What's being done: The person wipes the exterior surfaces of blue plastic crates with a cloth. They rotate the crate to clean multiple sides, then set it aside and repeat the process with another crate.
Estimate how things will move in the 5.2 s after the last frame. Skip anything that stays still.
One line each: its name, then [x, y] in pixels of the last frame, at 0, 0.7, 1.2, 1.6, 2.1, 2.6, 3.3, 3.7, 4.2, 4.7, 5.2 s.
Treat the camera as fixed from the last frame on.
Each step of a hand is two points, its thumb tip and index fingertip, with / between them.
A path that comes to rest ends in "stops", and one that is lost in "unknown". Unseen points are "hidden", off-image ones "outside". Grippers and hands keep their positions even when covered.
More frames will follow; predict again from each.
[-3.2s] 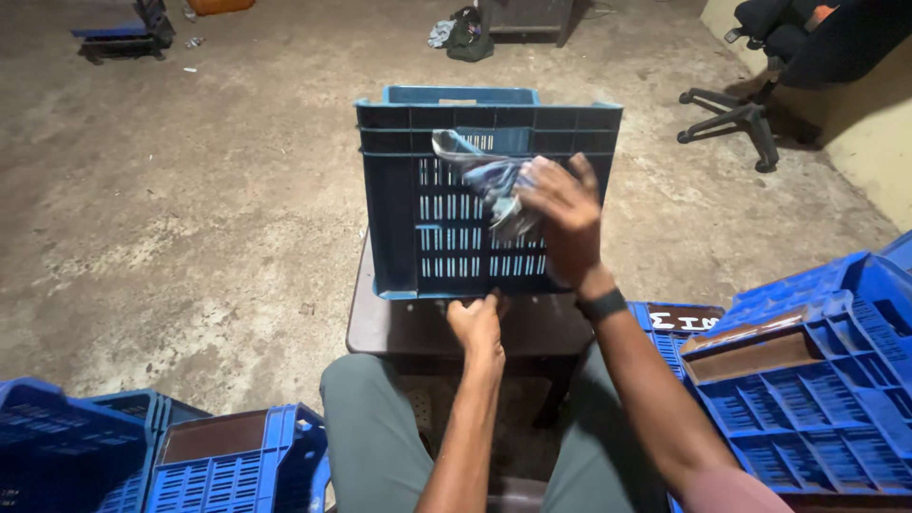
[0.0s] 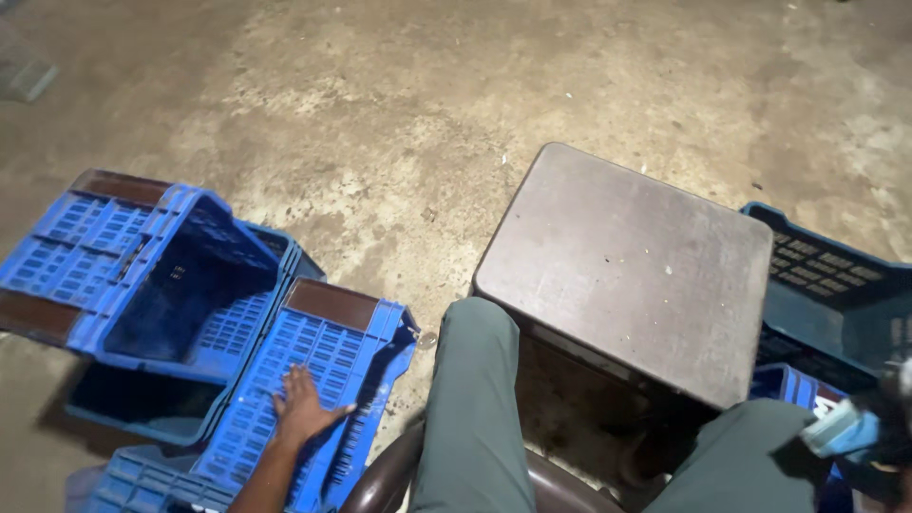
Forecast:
blue and grey cloth: hidden [800, 468] [623, 303] [660, 246] [758, 293] [851, 337] [788, 276] [735, 280] [757, 267] [671, 231] [624, 214]
bright blue plastic crate: [314, 399] [246, 372] [334, 310] [427, 244] [625, 242] [640, 203] [668, 239] [683, 263] [677, 266] [694, 255] [692, 253]
left hand: [354, 404]/[299, 362] [249, 362]/[230, 330] unknown

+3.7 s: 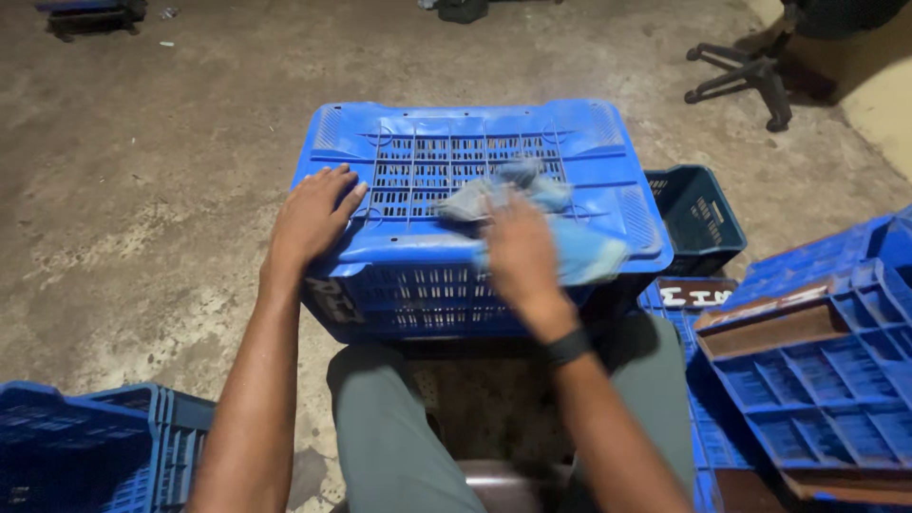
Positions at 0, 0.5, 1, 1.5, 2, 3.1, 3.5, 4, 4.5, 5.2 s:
blue and grey cloth: [530, 217] [540, 201] [468, 197] [426, 197] [379, 210] [539, 130] [397, 151] [340, 127] [530, 110] [398, 112]
bright blue plastic crate: [477, 217] [482, 221] [486, 209] [488, 208] [489, 195] [492, 197] [490, 184] [486, 174] [481, 184] [482, 184]
left hand: [360, 193]/[352, 175] [347, 183]/[332, 169] [345, 174]/[332, 169] [311, 185]/[316, 177] [306, 167]/[323, 162] [359, 173]/[332, 154] [338, 146]/[316, 145] [323, 145]/[316, 150] [330, 145]/[326, 158] [351, 151]/[326, 159]
right hand: [486, 231]/[487, 196] [569, 237]/[547, 204] [459, 233]/[428, 190] [453, 211]/[419, 179] [388, 233]/[343, 196] [557, 134]/[545, 102] [405, 163]/[376, 143] [352, 133]/[329, 120] [542, 92]/[537, 87] [429, 126]/[410, 102]

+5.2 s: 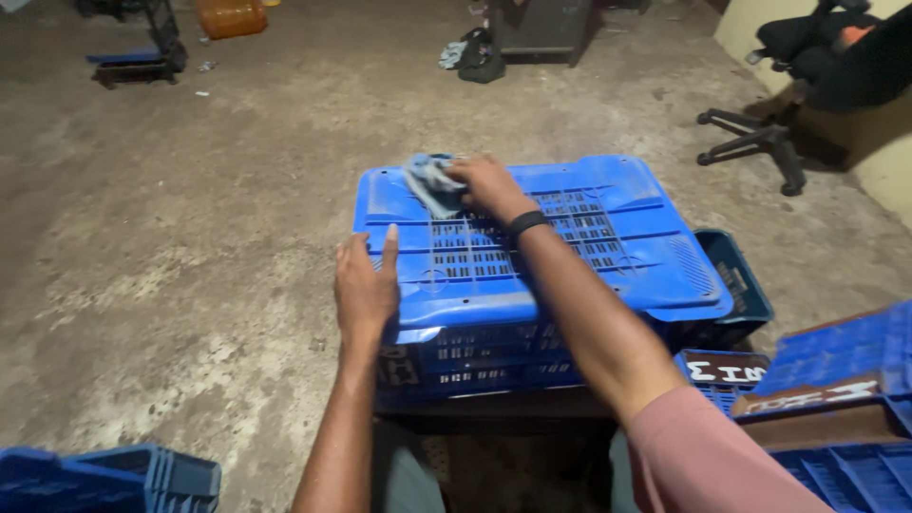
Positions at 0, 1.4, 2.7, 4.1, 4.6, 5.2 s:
blue and grey cloth: [436, 182] [684, 218] [723, 315] [617, 234] [627, 248] [481, 227]
right hand: [467, 197]/[448, 173] [700, 226]/[690, 213] [737, 305]/[727, 299] [666, 181]/[680, 150] [581, 256]/[567, 239] [502, 275]/[478, 250]

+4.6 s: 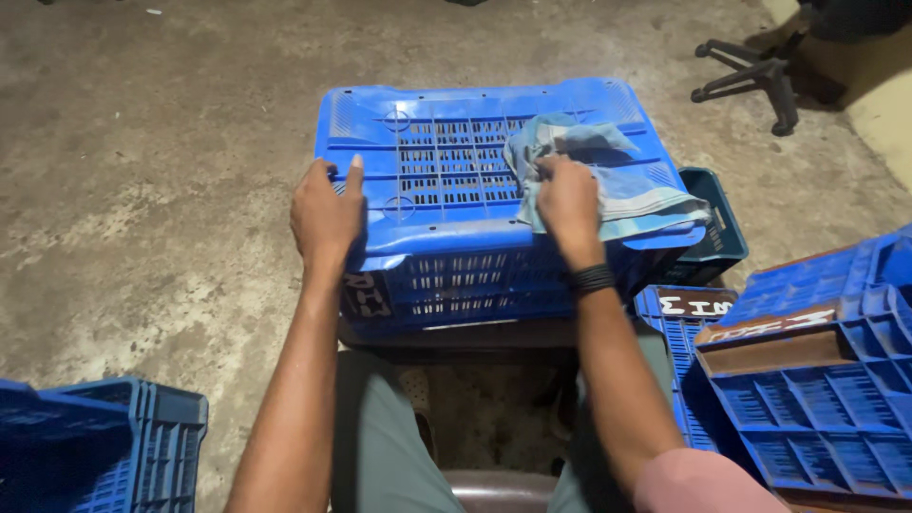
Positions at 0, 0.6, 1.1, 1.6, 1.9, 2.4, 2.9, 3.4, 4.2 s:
blue and grey cloth: [591, 174] [444, 149] [575, 149] [380, 180] [530, 153] [312, 181] [301, 123] [325, 174] [401, 80]
left hand: [357, 167]/[332, 171] [360, 168]/[336, 163] [350, 155]/[332, 158] [296, 158]/[324, 146] [262, 164]/[290, 142] [232, 170]/[265, 151] [242, 167]/[261, 143] [271, 156]/[302, 149] [293, 156]/[308, 151]
right hand: [546, 182]/[534, 165] [466, 200]/[441, 174] [577, 203]/[562, 173] [433, 247]/[398, 213] [532, 205]/[512, 174] [341, 252]/[297, 228] [314, 171]/[288, 154] [349, 202]/[313, 181] [420, 92]/[422, 93]

